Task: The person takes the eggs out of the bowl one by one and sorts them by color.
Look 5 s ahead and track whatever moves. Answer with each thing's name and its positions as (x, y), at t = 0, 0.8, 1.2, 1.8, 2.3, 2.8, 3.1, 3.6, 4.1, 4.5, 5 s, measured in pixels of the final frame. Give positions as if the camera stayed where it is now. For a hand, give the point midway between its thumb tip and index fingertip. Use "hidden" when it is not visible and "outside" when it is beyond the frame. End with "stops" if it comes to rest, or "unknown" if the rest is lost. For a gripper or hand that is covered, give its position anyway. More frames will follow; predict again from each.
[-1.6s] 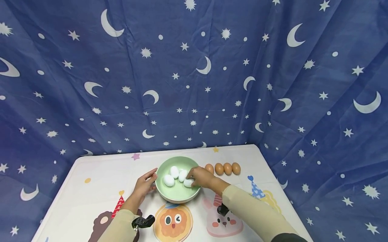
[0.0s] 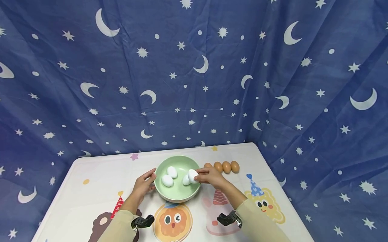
white egg: (193, 175) (213, 183) stops
right hand: (194, 175) (213, 182) (213, 183) (212, 183) (212, 182) (216, 174) (212, 165) (187, 166) (183, 176) stops

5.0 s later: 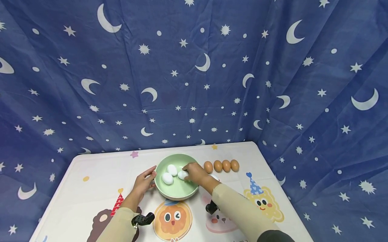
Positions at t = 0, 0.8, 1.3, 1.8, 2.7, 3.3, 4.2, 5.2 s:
white egg: (182, 175) (183, 173) (188, 169) (205, 165) (223, 176) stops
right hand: (183, 174) (182, 172) (188, 169) (206, 164) (222, 175) (222, 178) (225, 167) (175, 163)

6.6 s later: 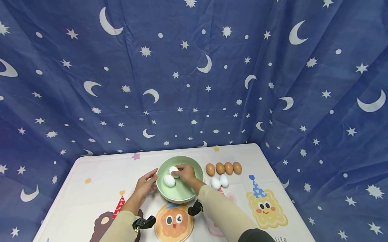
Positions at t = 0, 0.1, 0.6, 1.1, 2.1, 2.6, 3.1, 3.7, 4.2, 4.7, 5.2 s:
white egg: (174, 172) (175, 172) (178, 174) (185, 172) (215, 171) (230, 176) (234, 178) stops
right hand: (173, 170) (174, 170) (177, 172) (185, 170) (217, 169) (229, 174) (233, 176) (232, 179) (232, 178) (224, 157) (189, 162)

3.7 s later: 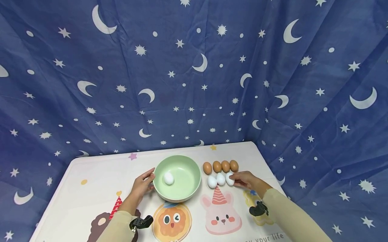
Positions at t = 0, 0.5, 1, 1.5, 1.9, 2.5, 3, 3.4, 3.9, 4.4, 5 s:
white egg: (169, 178) (169, 178) (169, 178) (169, 178) (170, 176) (170, 176) (170, 177) (170, 179) (174, 180) (176, 181) (186, 180)
right hand: (229, 177) (229, 176) (220, 155) (186, 161) (170, 173) (168, 175) (168, 176) (168, 178) (173, 179) (175, 179) (186, 176)

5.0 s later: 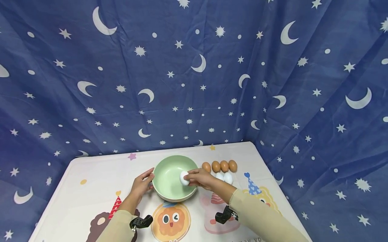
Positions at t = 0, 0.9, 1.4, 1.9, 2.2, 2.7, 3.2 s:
white egg: (185, 178) (207, 172) (223, 173) (237, 172) (238, 174) (239, 178) (238, 178)
right hand: (185, 176) (208, 171) (224, 171) (237, 170) (239, 173) (239, 176) (239, 177)

